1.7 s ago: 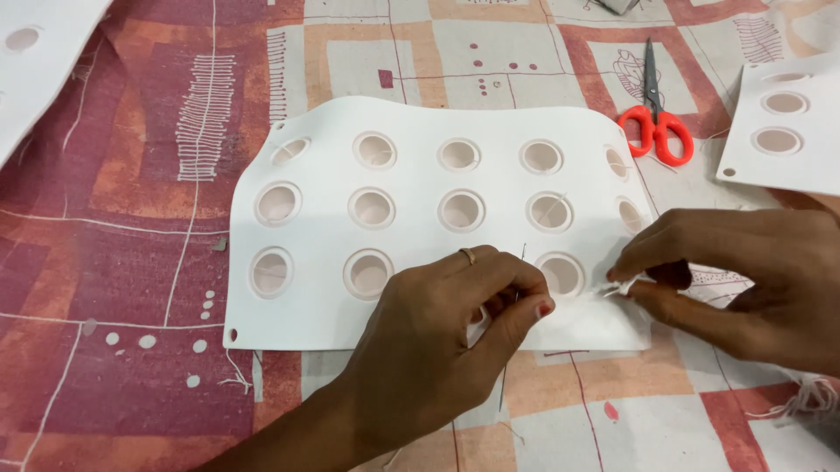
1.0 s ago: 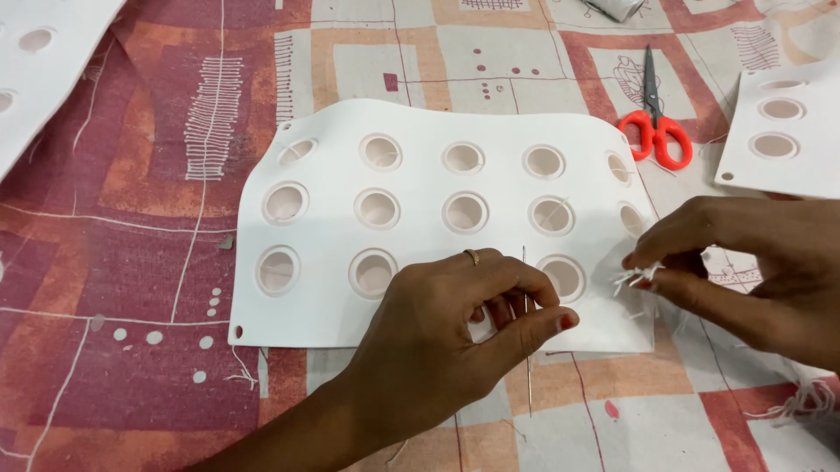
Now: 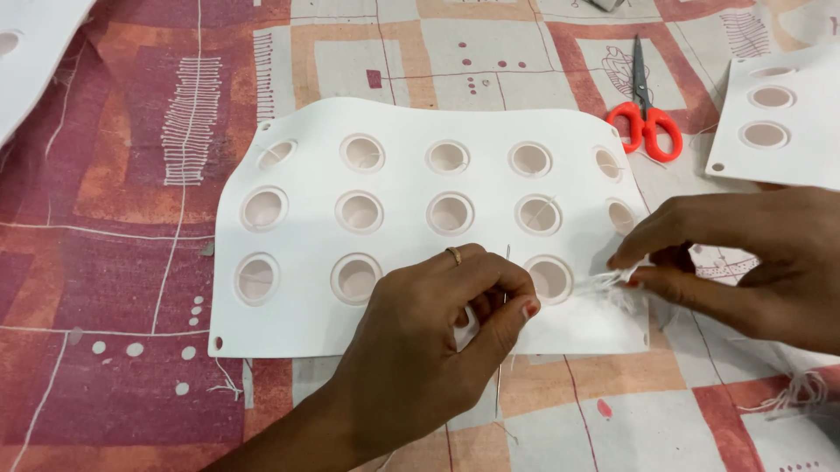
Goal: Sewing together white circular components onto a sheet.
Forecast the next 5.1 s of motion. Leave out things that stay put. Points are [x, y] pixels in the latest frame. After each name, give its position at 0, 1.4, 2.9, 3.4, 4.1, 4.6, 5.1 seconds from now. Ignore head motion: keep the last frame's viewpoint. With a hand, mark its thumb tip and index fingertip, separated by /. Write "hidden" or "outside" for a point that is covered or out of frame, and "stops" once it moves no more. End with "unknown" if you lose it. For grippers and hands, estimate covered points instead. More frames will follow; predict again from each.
long metal needle: [503, 330] [499, 324] [490, 343] [501, 312] [506, 315] [512, 302] [543, 295]
bunch of white threads: [614, 281] hidden [666, 216] stops
short white thread: hidden [572, 283] [526, 290] [547, 304] [567, 274] [639, 269] [613, 316]
left hand: [529, 312]/[525, 307] [522, 297]/[514, 296] [507, 279]/[499, 285] [520, 288]/[518, 287] [535, 305]/[533, 289] [521, 292]/[522, 247] [533, 303]/[548, 315]
right hand: [642, 279]/[623, 259] [623, 282]/[624, 256] [670, 228]/[664, 205] [600, 298]/[592, 231] [587, 285]/[583, 261] [648, 260]/[626, 276] [609, 277]/[605, 302]

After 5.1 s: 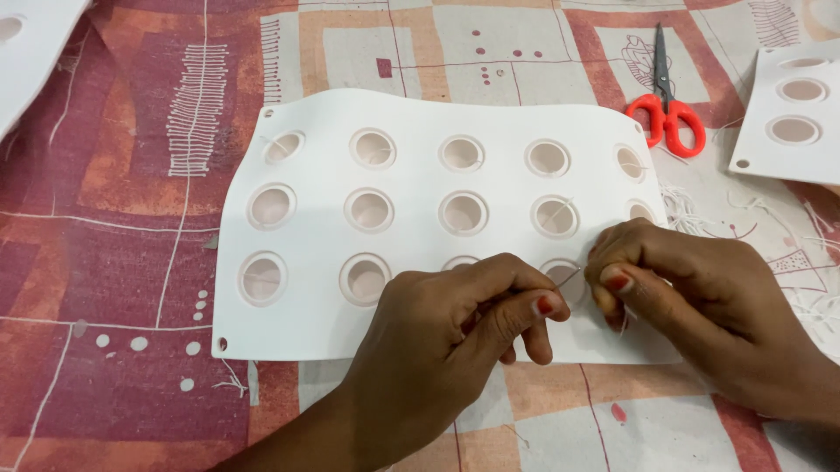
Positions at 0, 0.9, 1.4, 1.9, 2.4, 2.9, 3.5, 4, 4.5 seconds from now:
long metal needle: [551, 291] [554, 274] [555, 284] [553, 285] [561, 295] [560, 294] [558, 294] [559, 296] [560, 303]
short white thread: [623, 312] [598, 309] [633, 313] [606, 307] [578, 288] [577, 287] [576, 287] [576, 289] [572, 299]
left hand: [541, 299]/[556, 312] [542, 299]/[551, 312] [544, 305]/[553, 312] [548, 307]/[550, 307] [550, 316]/[549, 318] stops
right hand: [620, 273]/[615, 298] [610, 277]/[590, 272] [624, 271]/[602, 279] [602, 281]/[581, 264] [596, 300]/[587, 290] [597, 292]/[583, 287] [597, 291]/[584, 286] [596, 294]/[582, 286] [595, 299]/[583, 285]

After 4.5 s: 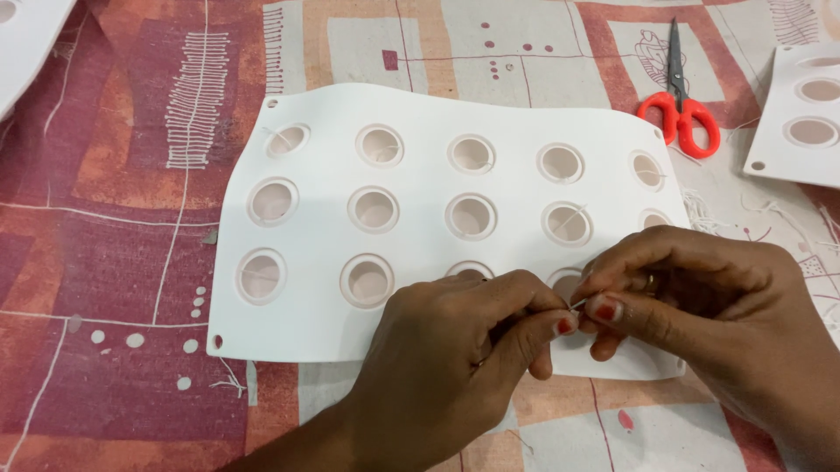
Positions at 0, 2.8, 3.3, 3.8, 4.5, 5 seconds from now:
white silicone mold: [449, 235] [464, 211] [467, 212] [464, 213] [453, 216] [440, 211]
long metal needle: [571, 307] hidden hidden [532, 326] [509, 293] [516, 283]
short white thread: [581, 302] hidden hidden [532, 402] [495, 350] [490, 325]
left hand: [562, 324]/[557, 330] [462, 220]/[487, 200] [463, 219]/[486, 201] [470, 224]/[487, 204] [477, 228]/[491, 202] [512, 240]/[498, 227]

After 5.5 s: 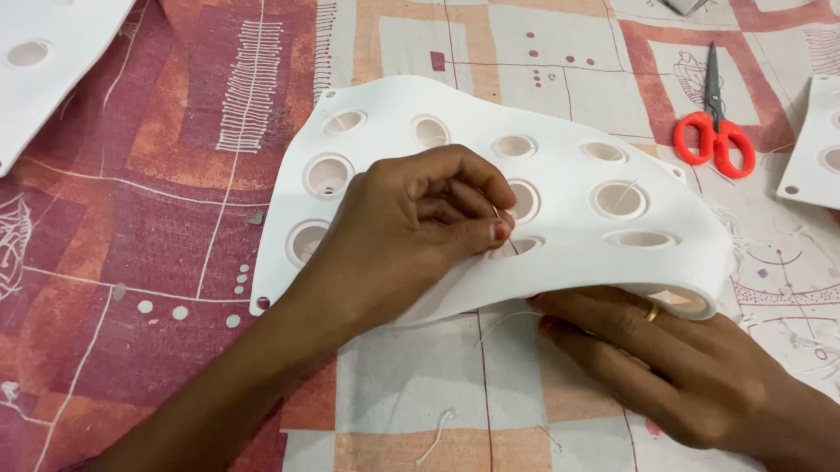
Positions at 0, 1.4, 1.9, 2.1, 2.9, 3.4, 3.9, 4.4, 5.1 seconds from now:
white silicone mold: [492, 210] [488, 247] stops
long metal needle: [505, 232] hidden [557, 297] [579, 294] [711, 244] [705, 251] [696, 254] [697, 255] [707, 237]
left hand: [505, 231]/[505, 209] [595, 341]/[621, 315] [553, 354]/[570, 276] [551, 348]/[565, 278] [523, 330]/[534, 291] [489, 311]/[509, 306] [501, 314]/[493, 329] [483, 292]/[512, 302] [519, 239]/[526, 218]
right hand: [569, 364]/[569, 326] [587, 360]/[582, 323] [611, 314]/[591, 295] [635, 304]/[614, 291] [767, 227]/[732, 243] [751, 234]/[725, 244] [731, 242]/[714, 249] [730, 242]/[712, 247] [754, 224]/[728, 231]

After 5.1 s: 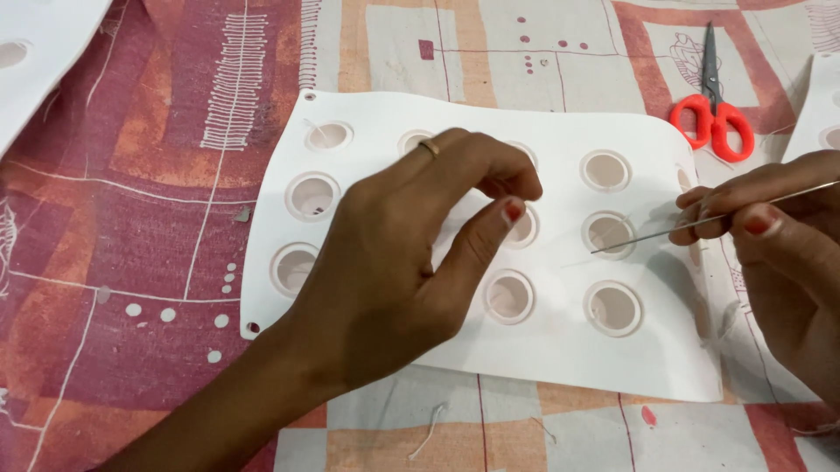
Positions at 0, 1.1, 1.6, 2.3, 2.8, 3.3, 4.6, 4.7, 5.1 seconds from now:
long metal needle: [709, 219] hidden [524, 247] [539, 229] [540, 266] [555, 270] [544, 272] [547, 261] [554, 240]
short white thread: hidden hidden hidden [756, 199] [635, 278] [606, 304] [606, 285] [602, 276] [645, 247]
left hand: [516, 223]/[523, 201] [598, 307]/[611, 294] [536, 204]/[562, 244] [557, 227]/[573, 268] [601, 300]/[582, 292] [609, 334]/[585, 288] [597, 287]/[600, 281] [593, 280]/[594, 281] [551, 253]/[585, 266]
right hand: [757, 204]/[730, 212] [625, 319]/[626, 304] [806, 183]/[800, 188] [772, 214]/[767, 202] [660, 285]/[653, 252] [626, 314]/[628, 280] [626, 286]/[620, 255] [625, 289]/[618, 255] [674, 253]/[654, 252]

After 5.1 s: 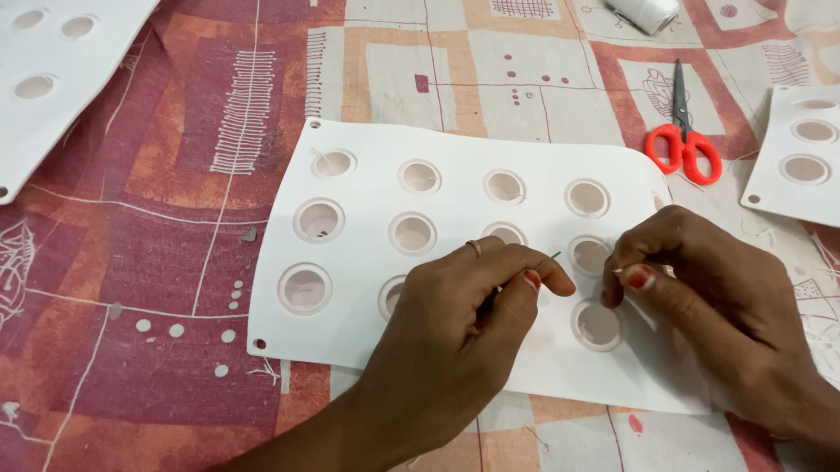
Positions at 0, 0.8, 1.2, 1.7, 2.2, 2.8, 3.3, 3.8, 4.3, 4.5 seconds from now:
long metal needle: [532, 270] [533, 292] [542, 300] [540, 303] [543, 305] [546, 304] [548, 302] [545, 308] stops
short white thread: [617, 273] [601, 277] [582, 283] [579, 301] [590, 288] [595, 287] [600, 289] [599, 296] stops
left hand: [529, 283]/[560, 293] [552, 302]/[574, 279] [560, 312]/[567, 298] [564, 315]/[571, 300] [567, 320]/[573, 305] [565, 317]/[569, 302] [563, 314]/[569, 298] [565, 318]/[572, 301] stops
right hand: [643, 279]/[625, 278] [631, 284]/[624, 295] [618, 294]/[599, 289] [611, 323]/[602, 303] [614, 306]/[604, 293] [625, 287]/[600, 261] [625, 286]/[607, 279] [618, 291]/[594, 288] [615, 295]/[595, 292] [615, 297]/[592, 297]

